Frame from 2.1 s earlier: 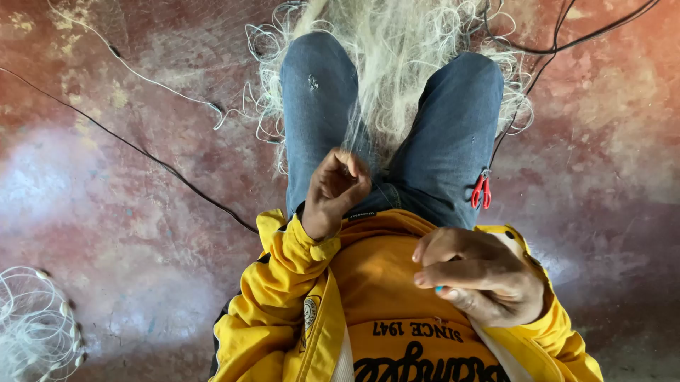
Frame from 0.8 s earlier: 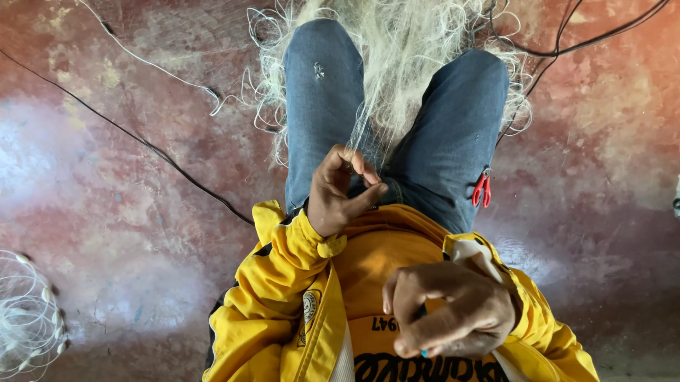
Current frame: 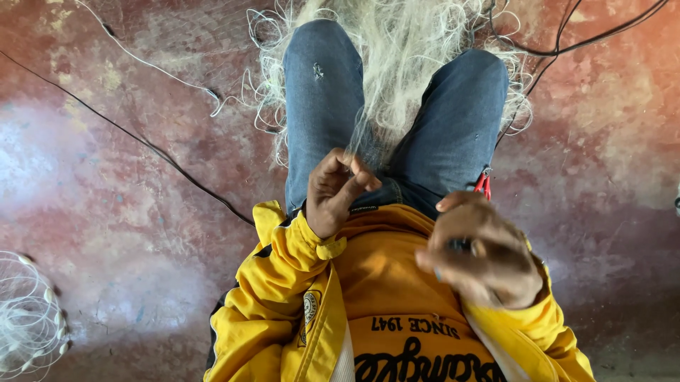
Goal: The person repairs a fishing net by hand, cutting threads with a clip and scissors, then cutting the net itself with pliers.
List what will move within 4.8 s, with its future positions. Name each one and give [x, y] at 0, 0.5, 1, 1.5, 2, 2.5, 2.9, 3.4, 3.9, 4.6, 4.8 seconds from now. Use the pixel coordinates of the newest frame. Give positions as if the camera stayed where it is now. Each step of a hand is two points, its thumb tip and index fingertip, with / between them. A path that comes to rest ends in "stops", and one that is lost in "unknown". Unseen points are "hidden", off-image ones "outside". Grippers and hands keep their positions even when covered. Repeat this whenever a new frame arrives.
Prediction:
teal netting needle: [452, 253] [422, 206] [427, 231] [418, 205] [420, 199] [433, 198] [390, 200] [388, 181] [408, 180] [419, 176] [419, 174]
left hand: [365, 172]/[360, 175] [368, 176]/[357, 176] [347, 168]/[349, 165] [347, 172]/[348, 176] [347, 175]/[344, 181] [355, 176]/[349, 187] [352, 166]/[352, 187] [354, 175]/[356, 189] [357, 182]/[361, 191] [346, 183]/[348, 178] [346, 183]/[349, 175]
right hand: [427, 258]/[422, 254] [410, 205]/[402, 187] [404, 236]/[391, 225] [395, 210]/[389, 197] [401, 208]/[393, 205] [414, 206]/[409, 206] [398, 204]/[374, 185] [388, 177]/[376, 168] [383, 180]/[383, 175] [396, 177]/[397, 177] [398, 179]/[398, 177]

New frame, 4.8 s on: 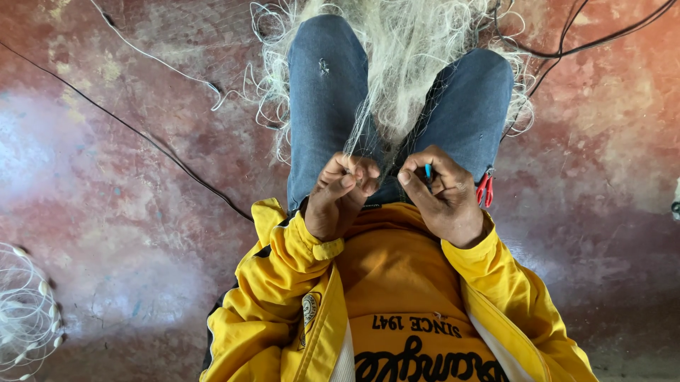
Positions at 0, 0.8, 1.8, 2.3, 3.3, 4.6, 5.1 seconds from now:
teal netting needle: [428, 173] [472, 259] [365, 294] [360, 299] [411, 312] [445, 304] [443, 297]
left hand: [353, 180]/[357, 173] [348, 179]/[347, 176] [382, 192]/[366, 175] [374, 189]/[369, 179] [375, 186]/[357, 179] [368, 176]/[348, 177] [366, 178]/[353, 175]
right hand: [406, 177]/[407, 176] [448, 276]/[437, 267] [370, 300]/[355, 297] [368, 303]/[349, 300] [420, 314]/[400, 317] [452, 304]/[431, 311] [450, 300]/[427, 302]

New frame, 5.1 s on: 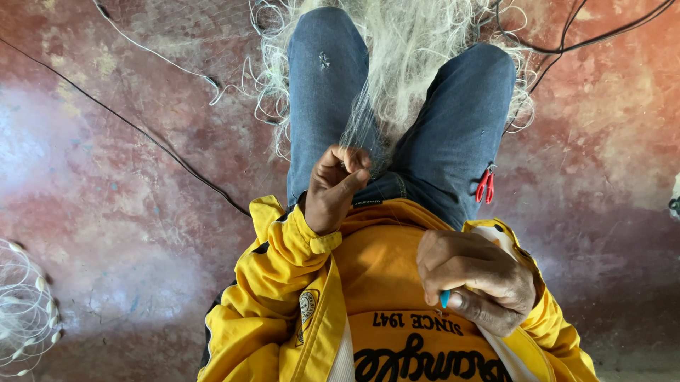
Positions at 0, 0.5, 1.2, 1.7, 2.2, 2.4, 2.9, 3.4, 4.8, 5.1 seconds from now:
teal netting needle: [445, 295] [418, 313] [466, 268] [417, 326] [382, 184] [384, 183] [379, 179] [493, 209] [452, 257] [423, 265]
left hand: [367, 174]/[353, 172] [381, 193]/[355, 176] [350, 175]/[339, 171] [381, 197]/[352, 185] [352, 171]/[352, 183] [355, 170]/[356, 180] [367, 168]/[369, 181] [364, 160]/[359, 178] [370, 163]/[339, 180] [368, 162]/[339, 175]
right hand: [453, 298]/[428, 300] [426, 319]/[405, 315] [487, 280]/[454, 286] [427, 335]/[393, 332] [381, 182]/[371, 176] [376, 182]/[372, 174] [375, 178]/[367, 169] [496, 213]/[489, 200] [458, 264]/[435, 257] [430, 272]/[405, 269]

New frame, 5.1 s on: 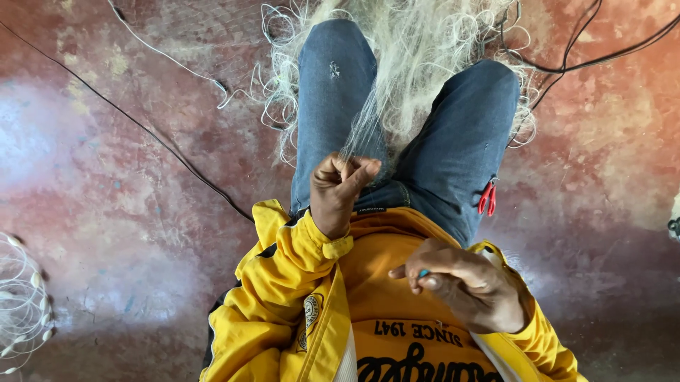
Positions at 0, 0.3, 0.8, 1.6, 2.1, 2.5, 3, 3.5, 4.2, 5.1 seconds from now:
teal netting needle: [427, 273] [425, 294] [408, 209] [403, 186] [397, 201] [386, 195] [399, 231] [409, 193] [392, 199] [435, 197]
left hand: [374, 170]/[345, 183] [377, 183]/[355, 178] [357, 207]/[348, 175] [362, 223]/[363, 181] [338, 193]/[368, 183] [327, 178]/[375, 182] [381, 195]/[383, 188] [378, 180]/[377, 179] [378, 180]/[383, 186] [380, 190]/[374, 184]
right hand: [434, 280]/[409, 276] [425, 294]/[403, 286] [404, 214]/[398, 205] [407, 192]/[398, 178] [392, 201]/[392, 192] [387, 201]/[380, 187] [407, 261]/[398, 258] [408, 192]/[406, 181] [397, 205]/[387, 191] [412, 202]/[407, 176]

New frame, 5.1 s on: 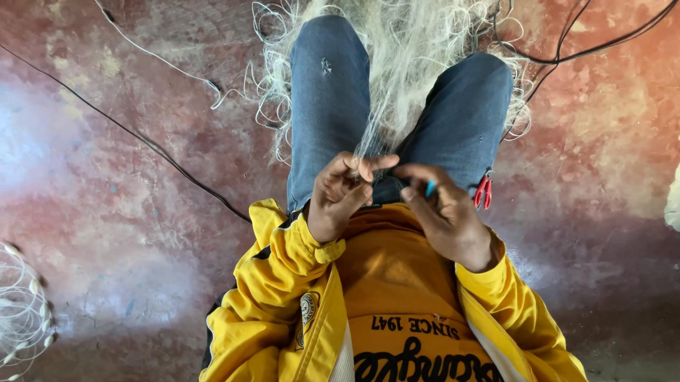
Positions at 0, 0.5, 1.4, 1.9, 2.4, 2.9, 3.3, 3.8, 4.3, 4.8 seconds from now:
white nylon fishing net: [399, 62] [403, 61] [424, 56] [403, 59] [400, 64] [401, 64] [402, 63] [401, 64] stops
teal netting needle: [430, 190] [450, 203] [397, 212] [369, 216] [383, 220] [388, 220] [394, 225] [401, 229] stops
small red-handled scissors: [483, 189] [483, 189] [483, 189] [483, 195] [484, 190] [475, 206] [482, 222] [410, 197] [407, 194] [408, 189]
left hand: [374, 185]/[369, 179] [388, 189]/[378, 190] [391, 183]/[386, 181] [344, 176]/[346, 178] [353, 187]/[352, 185] [371, 197]/[363, 194] [377, 206]/[368, 204] [388, 213]/[383, 210] [392, 215]/[386, 210] [394, 208]/[386, 206]
right hand: [408, 195]/[402, 170] [422, 196]/[409, 200] [391, 202]/[377, 179] [466, 195]/[476, 174] [484, 194]/[491, 178] [468, 216]/[479, 189] [479, 241]/[474, 213] [416, 193]/[409, 180] [410, 190]/[402, 172] [414, 185]/[404, 169]

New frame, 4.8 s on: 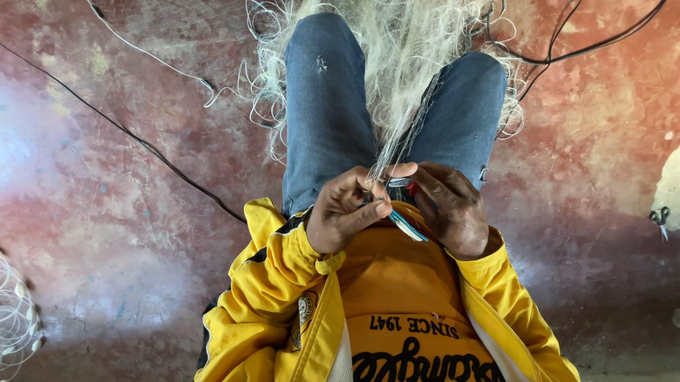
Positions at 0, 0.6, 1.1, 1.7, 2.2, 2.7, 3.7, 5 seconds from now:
white nylon fishing net: [398, 60] [399, 61] [399, 60] [402, 59] [409, 61] [404, 59] [403, 55] outside
teal netting needle: [403, 222] [402, 222] [402, 221] [381, 203] [375, 203] [362, 208] [364, 197] [402, 51]
small red-handled scissors: [408, 186] [406, 187] [406, 185] [483, 200] [482, 210] [479, 182] [486, 187] hidden
left hand: [396, 204]/[388, 202] [393, 203]/[386, 201] [397, 199]/[392, 196] [356, 177]/[349, 177] [343, 173]/[341, 176] [331, 173]/[333, 174] [342, 167]/[340, 169] [137, 158]/[136, 154]
right hand: [414, 183]/[404, 166] [413, 183]/[407, 164] [413, 182]/[403, 166] [474, 208]/[486, 186] [476, 221]/[480, 196] [474, 187]/[482, 169] [404, 212]/[429, 223] [392, 41]/[374, 11]

